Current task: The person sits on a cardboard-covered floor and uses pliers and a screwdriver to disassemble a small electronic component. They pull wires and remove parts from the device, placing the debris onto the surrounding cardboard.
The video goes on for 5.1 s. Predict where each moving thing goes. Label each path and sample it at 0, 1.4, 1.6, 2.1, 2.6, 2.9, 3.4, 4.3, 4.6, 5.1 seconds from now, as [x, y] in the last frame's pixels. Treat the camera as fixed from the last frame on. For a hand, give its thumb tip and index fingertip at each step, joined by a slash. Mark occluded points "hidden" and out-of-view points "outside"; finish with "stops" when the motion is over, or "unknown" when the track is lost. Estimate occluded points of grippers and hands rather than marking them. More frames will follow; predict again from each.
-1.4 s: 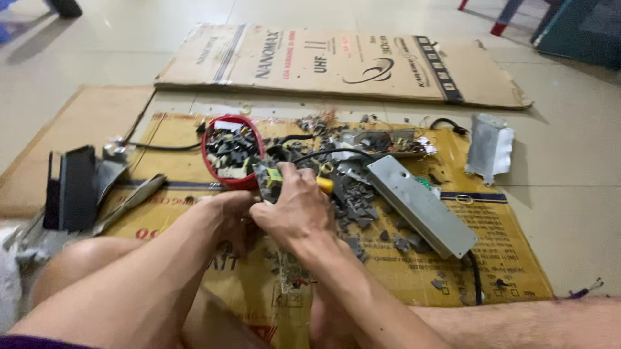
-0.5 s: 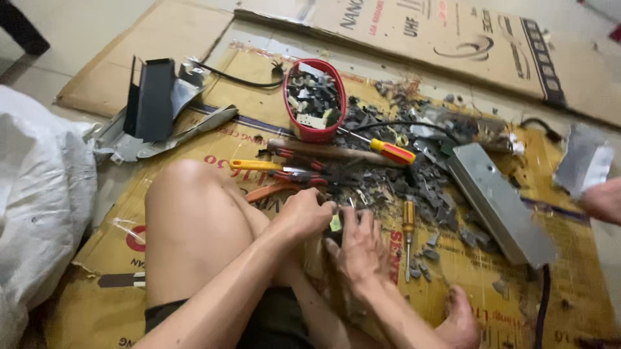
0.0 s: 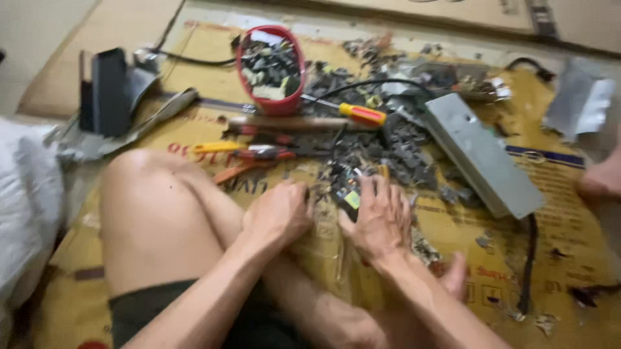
circuit board with black cable: [374, 215] [408, 231] [409, 232] [416, 236] [439, 233] [427, 236] [427, 236] [420, 229] [425, 227] [424, 220]
amber-handled screwdriver: [384, 174] [384, 174] [384, 174] [384, 174] [384, 174] [414, 181] [403, 189] [365, 216] hidden hidden
red and black pliers: [277, 154] [277, 154] [277, 154] [297, 155] [315, 163] stops
left hand: [312, 199]/[302, 206] [315, 206]/[299, 191] [307, 199]/[292, 192] [289, 176]/[275, 159] [301, 192]/[292, 181] [305, 194]/[293, 181] [367, 173]/[350, 194] [343, 200]/[340, 207] [353, 199]/[344, 199] [362, 198]/[351, 202]
right hand: [344, 215]/[359, 183] [373, 214]/[393, 187] [374, 213]/[391, 186] [370, 221]/[386, 189] [367, 200]/[387, 190] [400, 192]/[414, 183] [346, 193]/[344, 187] [370, 230]/[384, 190] [372, 229]/[383, 189] [371, 224]/[379, 187]

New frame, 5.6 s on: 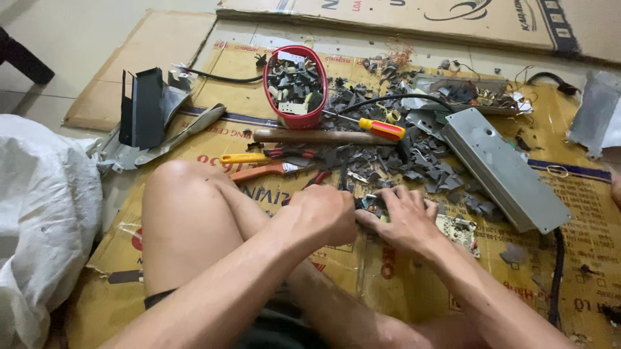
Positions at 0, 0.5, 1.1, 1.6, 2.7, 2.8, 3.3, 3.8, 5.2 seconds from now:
circuit board with black cable: [415, 223] [417, 216] [425, 228] [419, 234] [446, 231] [426, 228] [438, 243] [452, 253] [435, 232]
left hand: [352, 206]/[337, 217] [355, 207]/[345, 210] [364, 213]/[348, 213] [345, 225]/[340, 228] [376, 237]/[378, 242] [372, 250]/[372, 259] [371, 219]/[372, 219] [377, 239]/[371, 232] [371, 234]/[367, 242]
right hand: [360, 216]/[378, 199] [366, 222]/[381, 200] [371, 236]/[379, 207] [370, 241]/[375, 204] [374, 246]/[372, 205] [380, 241]/[370, 205] [376, 239]/[384, 204] [379, 242]/[390, 201] [379, 226]/[382, 199]

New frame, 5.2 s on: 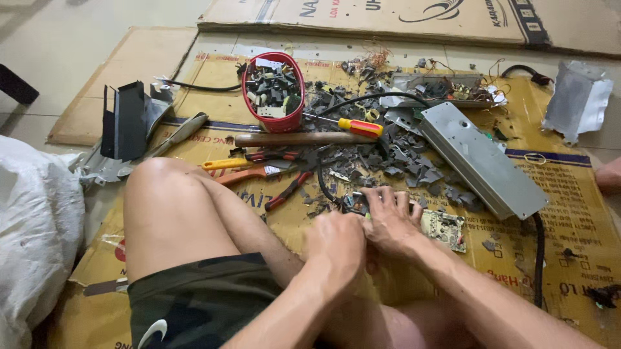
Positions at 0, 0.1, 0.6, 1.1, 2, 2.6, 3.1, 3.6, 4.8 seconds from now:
circuit board with black cable: [406, 221] [406, 221] [416, 220] [410, 224] [404, 222] [406, 211] [431, 227] [426, 215] [408, 220]
amber-handled screwdriver: hidden hidden [363, 193] hidden hidden [312, 233] stops
red and black pliers: [298, 180] [298, 180] [298, 180] [298, 180] [298, 180] [307, 163] [309, 170] [329, 180] [363, 195]
left hand: [352, 230]/[348, 239] [339, 234]/[345, 238] [350, 214]/[344, 212] [355, 252]/[346, 223] [304, 215]/[304, 207] [284, 165]/[286, 153] [299, 193]/[289, 180] [338, 207]/[326, 204] [384, 198]/[380, 199]
right hand: [361, 223]/[363, 196] [356, 216]/[364, 193] [361, 211]/[362, 192] [354, 211]/[364, 194] [351, 220]/[368, 192] [373, 208]/[400, 183] [388, 205]/[425, 184] [384, 193]/[423, 169] [377, 182]/[389, 191]

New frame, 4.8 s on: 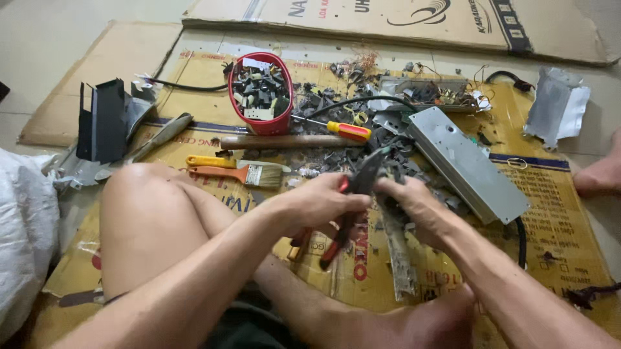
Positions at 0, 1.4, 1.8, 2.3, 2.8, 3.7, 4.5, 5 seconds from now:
circuit board with black cable: [396, 231] [406, 232] [406, 232] [406, 232] [405, 245] [401, 226] [391, 229] [385, 225]
amber-handled screwdriver: [299, 247] [299, 247] [299, 247] [299, 247] [299, 247] [299, 247] [346, 225] hidden
red and black pliers: [350, 202] [288, 189] [288, 189] [288, 189] [288, 189] [288, 176] [278, 182] [278, 182]
left hand: [371, 204]/[368, 204] [327, 177]/[325, 180] [334, 195]/[329, 201] [315, 206]/[317, 206] [270, 151]/[270, 147] [280, 198]/[281, 191] [347, 217]/[346, 236] [385, 215]/[366, 220]
right hand: [365, 186]/[376, 194] [351, 191]/[344, 183] [338, 202]/[329, 194] [340, 192]/[337, 180] [379, 203]/[404, 200] [374, 216]/[390, 187] [364, 220]/[391, 200] [371, 232]/[392, 210]

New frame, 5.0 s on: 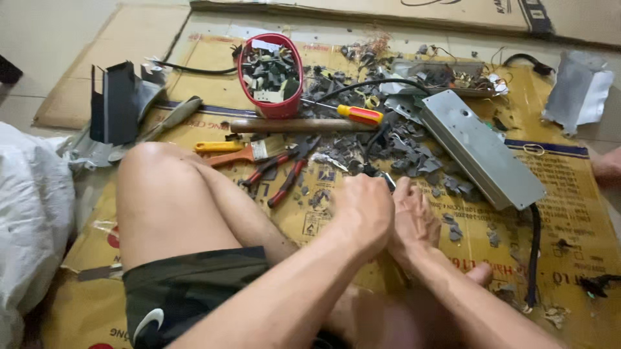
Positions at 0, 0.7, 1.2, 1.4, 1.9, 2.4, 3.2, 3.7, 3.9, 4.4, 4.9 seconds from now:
circuit board with black cable: [393, 208] [387, 208] [399, 200] [401, 204] [398, 206] [405, 213] [405, 206] [407, 205] [406, 205] [395, 206] [403, 207]
amber-handled screwdriver: hidden hidden hidden hidden [355, 198] [349, 200] [336, 205] [336, 213] [339, 214] [328, 213] [337, 201]
left hand: [392, 200]/[373, 206] [351, 170]/[347, 178] [349, 211]/[359, 206] [349, 218]/[358, 212] [369, 208]/[377, 205] [368, 205]/[363, 202] [341, 219]/[351, 221] [343, 228]/[348, 222] [344, 228]/[349, 220] [332, 224]/[339, 219] [344, 204]/[357, 201]
right hand: [378, 218]/[399, 196] [362, 205]/[397, 193] [382, 202]/[401, 178] [377, 207]/[399, 177] [381, 207]/[400, 179] [387, 206]/[403, 179] [364, 203]/[395, 188] [360, 192]/[386, 183] [380, 192]/[387, 192] [361, 190]/[385, 184] [366, 206]/[382, 179]

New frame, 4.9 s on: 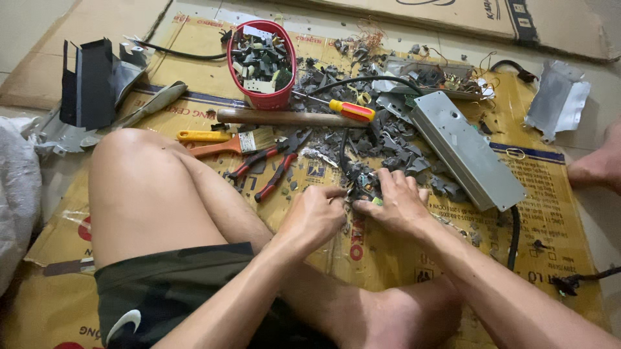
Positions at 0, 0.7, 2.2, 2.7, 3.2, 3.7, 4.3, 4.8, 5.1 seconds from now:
circuit board with black cable: [400, 206] [403, 208] [397, 213] [398, 224] [397, 226] [396, 228] [392, 232] stops
left hand: [338, 200]/[350, 197] [356, 204]/[354, 205] [341, 210]/[341, 224] [345, 202]/[354, 206] [364, 193]/[356, 196] [363, 191]/[363, 196] [367, 182]/[357, 190] [365, 215]/[354, 208] [362, 211]/[357, 211]
right hand: [358, 203]/[375, 177] [365, 207]/[375, 176] [358, 198]/[380, 183] [371, 224]/[391, 196] [368, 225]/[391, 196] [362, 229]/[385, 203] stops

